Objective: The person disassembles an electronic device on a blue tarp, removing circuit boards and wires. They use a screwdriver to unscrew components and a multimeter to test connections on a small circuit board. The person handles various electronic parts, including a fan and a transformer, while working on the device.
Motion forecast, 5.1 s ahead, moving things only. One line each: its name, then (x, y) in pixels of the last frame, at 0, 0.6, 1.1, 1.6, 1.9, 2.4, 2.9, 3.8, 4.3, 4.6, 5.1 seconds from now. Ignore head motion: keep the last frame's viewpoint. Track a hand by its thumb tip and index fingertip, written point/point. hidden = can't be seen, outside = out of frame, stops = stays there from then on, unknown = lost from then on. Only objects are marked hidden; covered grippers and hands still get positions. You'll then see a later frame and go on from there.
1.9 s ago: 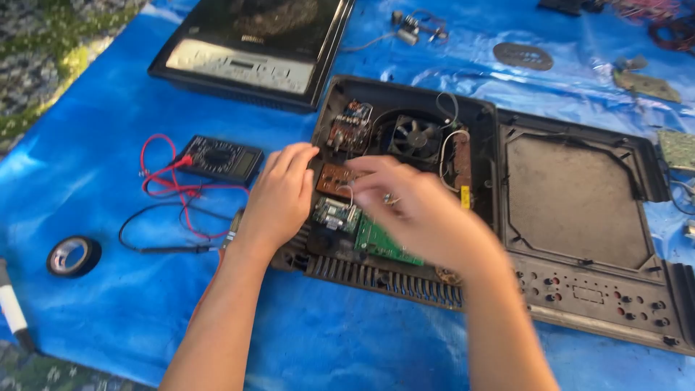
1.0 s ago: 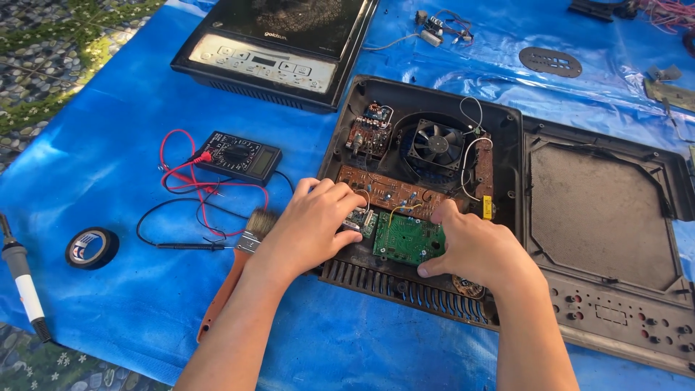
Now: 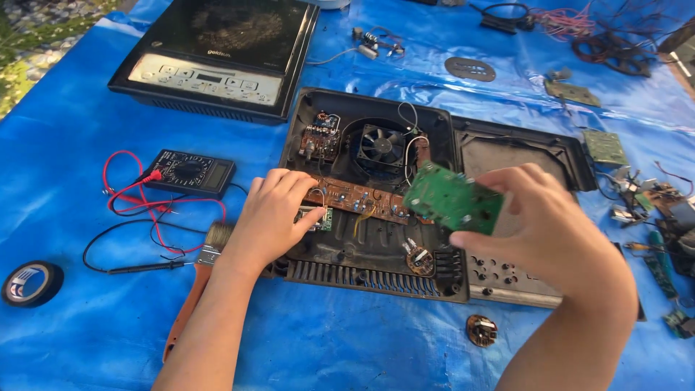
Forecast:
green rectangular circuit board: (453, 201) (513, 215) (504, 207) stops
long brown circuit board: (356, 200) (356, 200) (359, 200) (362, 196) (376, 198) (405, 225) (407, 230) (424, 224) (428, 219) (528, 188) (458, 218)
short yellow wire: (363, 215) (363, 215) (367, 211) (372, 206) (394, 224) (420, 256) (423, 263) (438, 264) (447, 263) (444, 289) (436, 333)
left hand: (321, 211)/(314, 184) (355, 224)/(344, 213) (361, 206)/(359, 208) (365, 202)/(367, 208) (388, 240)/(377, 251) (406, 271)/(390, 286) (408, 282)/(395, 296) (416, 281)/(403, 295) (427, 280)/(414, 295) (429, 305)/(412, 320) (457, 309)/(445, 287)
right hand: (457, 239)/(477, 184) (505, 229)/(537, 216) (393, 223)/(393, 206) (383, 229)/(395, 188) (407, 232)/(420, 191) (430, 253)/(455, 218) (434, 257)/(459, 226) (454, 262)/(489, 233) (460, 261)/(495, 233) (540, 238)/(591, 216) (490, 259)/(530, 233)

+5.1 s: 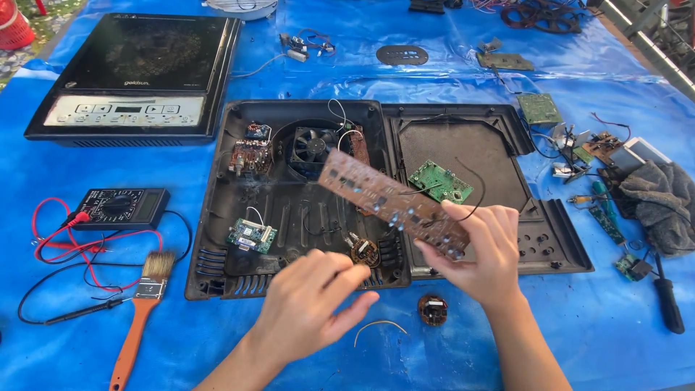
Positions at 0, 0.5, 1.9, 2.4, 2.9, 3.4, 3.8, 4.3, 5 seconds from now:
long brown circuit board: (395, 204) (337, 242) (350, 236) (461, 192) (343, 268) (329, 279) (458, 182) (502, 189) (437, 189)
long thin black wire: (478, 187) (369, 282) (337, 298) (371, 311) stops
thin dark wire: hidden (380, 220) hidden hidden hidden (334, 241) (335, 250) (360, 353) (360, 353)
left hand: (376, 295)/(364, 276) (372, 281)/(365, 273) (393, 308)/(387, 303) (367, 326)/(337, 333) (352, 270)/(341, 227) (312, 249)/(313, 238) (302, 256)/(310, 242) (356, 326)/(351, 307) (339, 287)/(331, 284)
right hand: (419, 240)/(447, 208) (376, 263)/(398, 232) (367, 269)/(390, 224) (438, 234)/(480, 198) (370, 284)/(385, 251) (360, 291)/(374, 252) (450, 215)/(482, 187) (496, 205)/(525, 197) (424, 216)/(439, 200)

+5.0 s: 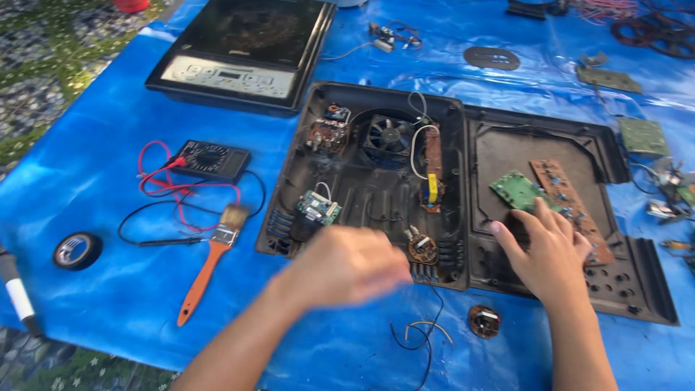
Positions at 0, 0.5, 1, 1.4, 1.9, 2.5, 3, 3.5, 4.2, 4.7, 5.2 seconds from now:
short black wire: hidden hidden (417, 195) (500, 162) stops
short white wire: (325, 188) (325, 188) (325, 188) (325, 188) (329, 195) (352, 184) (547, 212) hidden hidden hidden hidden
yellow and blue transformer with white wire: (431, 191) (431, 191) (431, 191) (431, 191) (431, 191) (431, 191) (431, 191) (431, 191) (431, 191) (433, 190) (527, 148)
left hand: (407, 277)/(398, 272) (318, 232)/(323, 182) (319, 224)/(319, 175) (327, 220)/(329, 174) (306, 197)/(335, 161) (331, 227)/(328, 201) (328, 224)/(327, 196) (337, 213)/(328, 197) (332, 222)/(326, 198) (331, 219)/(326, 196) (333, 221)/(330, 194)
right hand: (495, 228)/(512, 215) (458, 241)/(460, 226) (422, 200)/(418, 199) (507, 199)/(547, 171) (342, 201)/(340, 198) (363, 183)/(361, 187) (564, 179)/(545, 190) (489, 205)/(484, 192) (482, 213)/(486, 199) (422, 207)/(434, 171) (524, 156)/(533, 134)

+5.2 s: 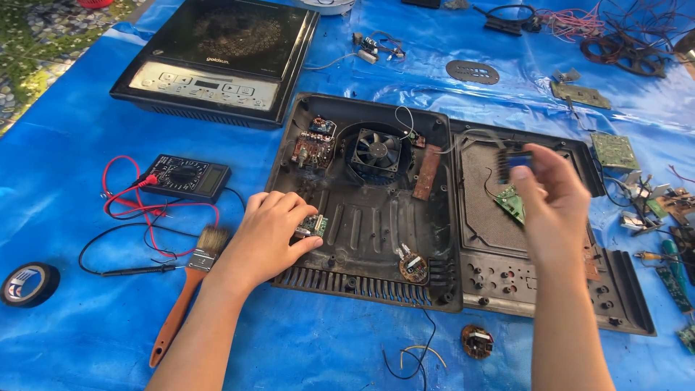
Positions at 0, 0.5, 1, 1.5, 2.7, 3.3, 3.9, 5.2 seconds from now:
yellow and blue transformer with white wire: (515, 165) (527, 193) (446, 199) (421, 210) (490, 225) stops
narrow brown circuit board: (427, 173) (434, 171) (423, 174) (421, 174) (421, 174) (496, 171) (519, 202) (554, 214)
grey wire: hidden hidden hidden (408, 151) (406, 159) (545, 141) (476, 138) hidden
left hand: (321, 240)/(316, 211) (319, 242)/(317, 215) (331, 228)/(314, 214) (331, 231)/(314, 214) (388, 187)/(381, 194) (536, 122)/(522, 133) (450, 84)/(435, 101) (410, 105)/(405, 119)
right hand: (512, 173)/(521, 151) (528, 195)/(533, 183) (451, 206)/(455, 179) (418, 227)/(420, 195) (498, 232)/(492, 211) (477, 173)/(476, 153) (501, 203)/(504, 237) (550, 186)/(562, 183)

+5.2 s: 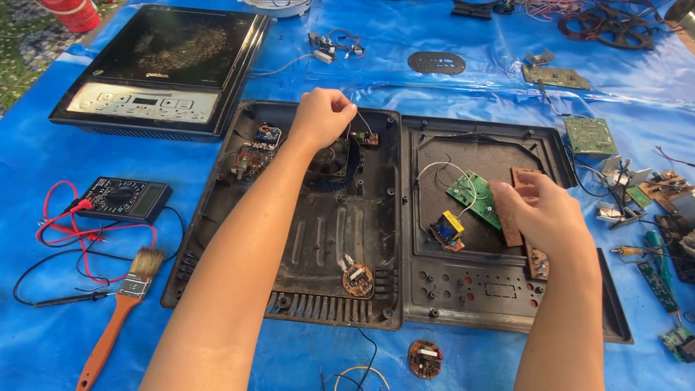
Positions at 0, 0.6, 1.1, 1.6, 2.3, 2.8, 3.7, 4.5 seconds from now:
narrow brown circuit board: (505, 214) (499, 229) stops
tiny circuit board: (367, 139) (375, 106) (485, 177) (477, 179) (539, 190) (508, 203) hidden hidden
thin grey looped wire: (362, 118) (389, 66) (502, 131) (460, 117) (467, 176) (463, 194) (463, 194) hidden
square brown circuit board with green underside: (250, 162) (250, 162) (250, 162) (250, 162) (250, 162) (251, 160) (253, 158) (295, 104)
left hand: (353, 105)/(350, 120) (392, 71)/(390, 84) (485, 82)/(456, 108) (435, 41)/(421, 74) (475, 144)/(473, 161) (371, 102)/(364, 113) (256, 160)/(257, 139) (306, 109)/(309, 80)
right hand: (498, 184)/(517, 178) (485, 164)/(496, 141) (466, 162)/(460, 170) (454, 171)/(482, 197) (498, 205)/(524, 188) (482, 205)/(491, 209) (482, 179)/(502, 173) (425, 181)/(424, 146)

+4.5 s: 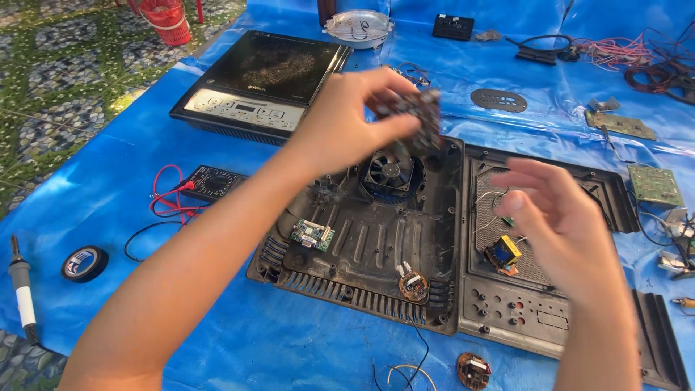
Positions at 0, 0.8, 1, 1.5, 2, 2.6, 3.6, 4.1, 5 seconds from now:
square brown circuit board with green underside: (413, 119) (563, 233) (552, 233) (553, 236) (554, 240) (554, 240) (559, 216) (576, 198) (623, 169)
small blue circuit board with coil: hidden (339, 143) (344, 124) (424, 215) (410, 238) (553, 209) (524, 205) stops
left hand: (415, 125)/(420, 102) (324, 146)/(336, 139) (342, 128)/(349, 125) (413, 214)/(424, 199) (395, 230)/(408, 213) (395, 244)/(399, 213) (450, 342)/(467, 340) (442, 333)/(463, 334) (441, 335)/(462, 334)
right hand: (509, 196)/(507, 167) (575, 224)/(582, 219) (558, 222)/(563, 223) (482, 223)/(464, 198) (412, 253)/(405, 226) (541, 206)/(558, 210) (562, 219)/(573, 227) (583, 201)/(599, 204) (636, 194)/(646, 194)

